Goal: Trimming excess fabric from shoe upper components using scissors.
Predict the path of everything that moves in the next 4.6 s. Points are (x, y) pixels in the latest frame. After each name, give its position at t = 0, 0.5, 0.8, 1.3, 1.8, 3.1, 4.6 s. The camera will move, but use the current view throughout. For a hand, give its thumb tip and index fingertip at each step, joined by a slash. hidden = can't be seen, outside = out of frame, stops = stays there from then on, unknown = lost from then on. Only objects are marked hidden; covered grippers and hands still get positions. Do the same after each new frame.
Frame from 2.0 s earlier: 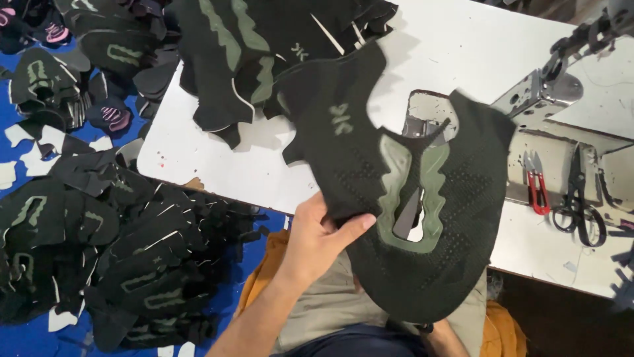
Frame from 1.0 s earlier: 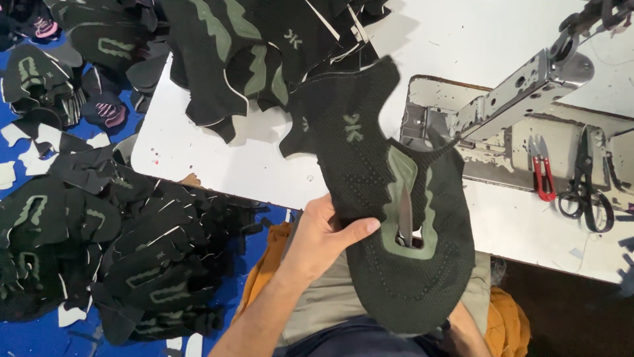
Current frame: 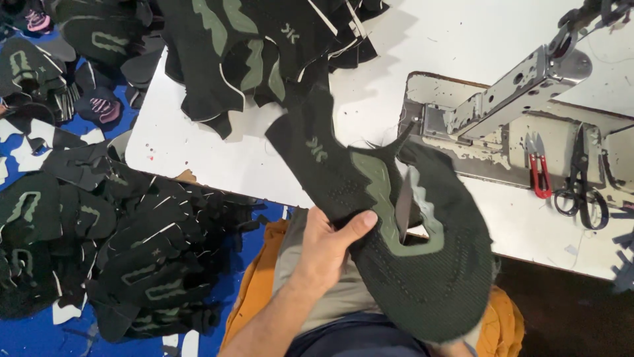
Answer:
black shoe upper with green trim: (398, 216) (391, 220) (391, 213) (407, 236) (402, 244) (378, 259) (400, 268)
large metal scissors with dark handles: (404, 218) (396, 234) (394, 229) (408, 224) (407, 238) (368, 254) (392, 242)
left hand: (372, 217)/(373, 199) (370, 222)/(370, 204) (367, 209)/(363, 184) (378, 219)/(374, 196) (381, 224)/(378, 198) (353, 234)/(349, 210) (363, 232)/(358, 215)
right hand: (384, 280)/(381, 267) (389, 298)/(385, 285) (387, 311)/(383, 298) (387, 330)/(383, 316) (389, 330)/(384, 316) (385, 297)/(383, 278) (411, 285)/(408, 265)

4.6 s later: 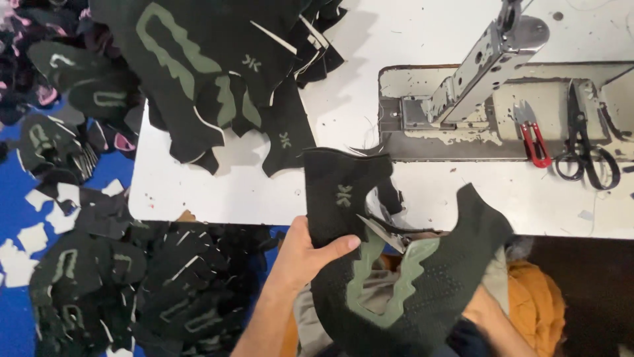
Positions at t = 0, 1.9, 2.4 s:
black shoe upper with green trim: (183, 55) (183, 55) (193, 63)
large metal scissors with dark handles: (398, 241) (508, 186) (496, 193)
left hand: (352, 242)/(347, 226) (149, 233)/(119, 234) (202, 86)/(137, 95)
right hand: (424, 283)/(418, 262) (510, 190)/(478, 207) (494, 236)/(460, 235)

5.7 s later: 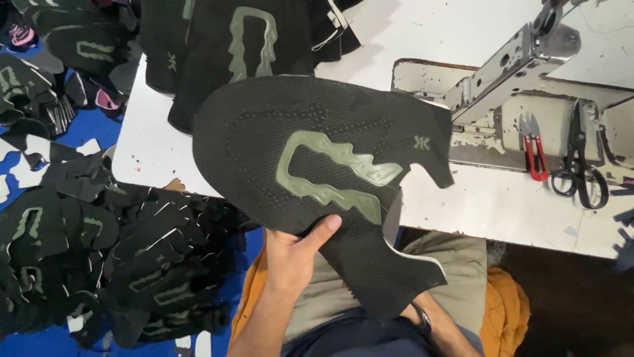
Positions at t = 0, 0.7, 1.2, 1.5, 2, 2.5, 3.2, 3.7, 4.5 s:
black shoe upper with green trim: (327, 174) (334, 184) (331, 176) (342, 187) (349, 198) (343, 178) (360, 193) (370, 197) (367, 196)
large metal scissors with dark handles: hidden (397, 233) (386, 240) (389, 247) (389, 252) (376, 239) (379, 252) (385, 250) (388, 240)
left hand: (337, 221)/(330, 203) (340, 231)/(335, 209) (330, 215)/(322, 193) (333, 222)/(328, 199) (335, 224)/(333, 192) (324, 193)/(299, 172) (334, 210)/(326, 186) (341, 216)/(334, 195) (346, 217)/(344, 203)

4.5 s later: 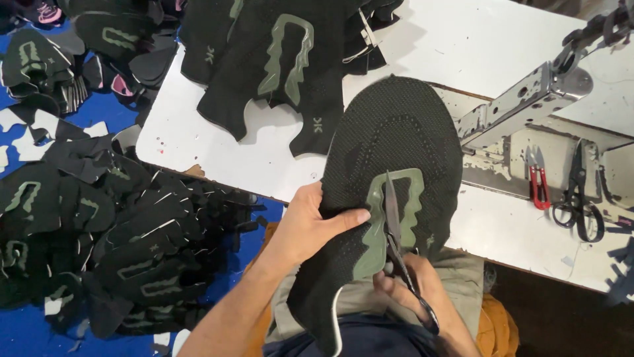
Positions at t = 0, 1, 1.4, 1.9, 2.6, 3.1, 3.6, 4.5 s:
black shoe upper with green trim: (386, 198) (383, 201) (380, 205) (391, 202) (403, 208) (412, 210) (424, 209) (433, 222)
large metal scissors with dark handles: (394, 248) (389, 246) (397, 245) (404, 236) (411, 239) (420, 211) (425, 205) (423, 221)
left hand: (364, 216)/(362, 203) (363, 199)/(357, 165) (368, 209)/(363, 176) (368, 212)/(365, 189) (374, 204)/(367, 168) (388, 213)/(387, 185) (397, 216)/(394, 186) (385, 221)/(384, 186)
right hand: (383, 281)/(384, 281) (388, 286)/(368, 264) (379, 290)/(369, 255) (386, 279)/(386, 262) (395, 282)/(391, 260) (392, 274)/(386, 260) (382, 266)/(376, 260) (376, 283)/(366, 286)

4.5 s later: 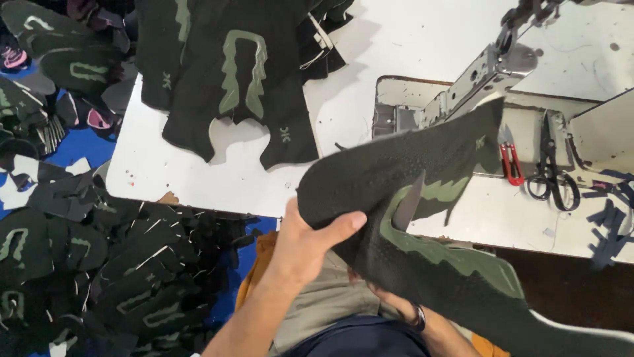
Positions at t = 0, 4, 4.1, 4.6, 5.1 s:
black shoe upper with green trim: (406, 213) (358, 203) (357, 199) (368, 213) (366, 219)
large metal scissors with dark handles: (406, 210) (376, 226) (374, 222) (388, 224) (386, 233)
left hand: (358, 219)/(355, 184) (342, 225)/(341, 209) (332, 210)/(328, 185) (346, 222)/(346, 211) (344, 225)/(346, 213)
right hand: (367, 279)/(358, 282) outside outside (267, 346)/(268, 326) (247, 305)/(248, 287)

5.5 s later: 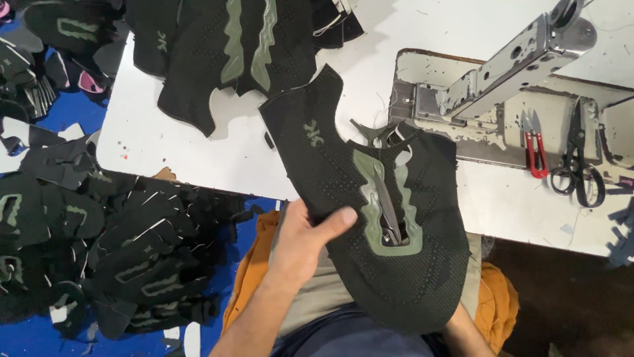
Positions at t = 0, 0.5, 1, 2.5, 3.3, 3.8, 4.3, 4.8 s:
black shoe upper with green trim: (381, 213) (390, 225) (383, 224) (387, 233) (393, 244) (388, 256) (388, 259) (289, 175)
large metal scissors with dark handles: (390, 220) (396, 213) (391, 226) (399, 217) (401, 219) (404, 235) (392, 212) (428, 172)
left hand: (352, 215)/(354, 193) (358, 216)/(358, 195) (352, 212)/(349, 192) (362, 210)/(361, 202) (361, 214)/(357, 204) (354, 217)/(350, 204) (358, 221)/(355, 197) (228, 184)/(195, 160)
right hand: (232, 261)/(235, 243) (229, 210)/(232, 192) (232, 175)/(236, 159) (230, 116)/(232, 99) (255, 112)/(257, 98) (266, 119)/(267, 106) (323, 129)/(321, 116) (421, 214)/(419, 210)

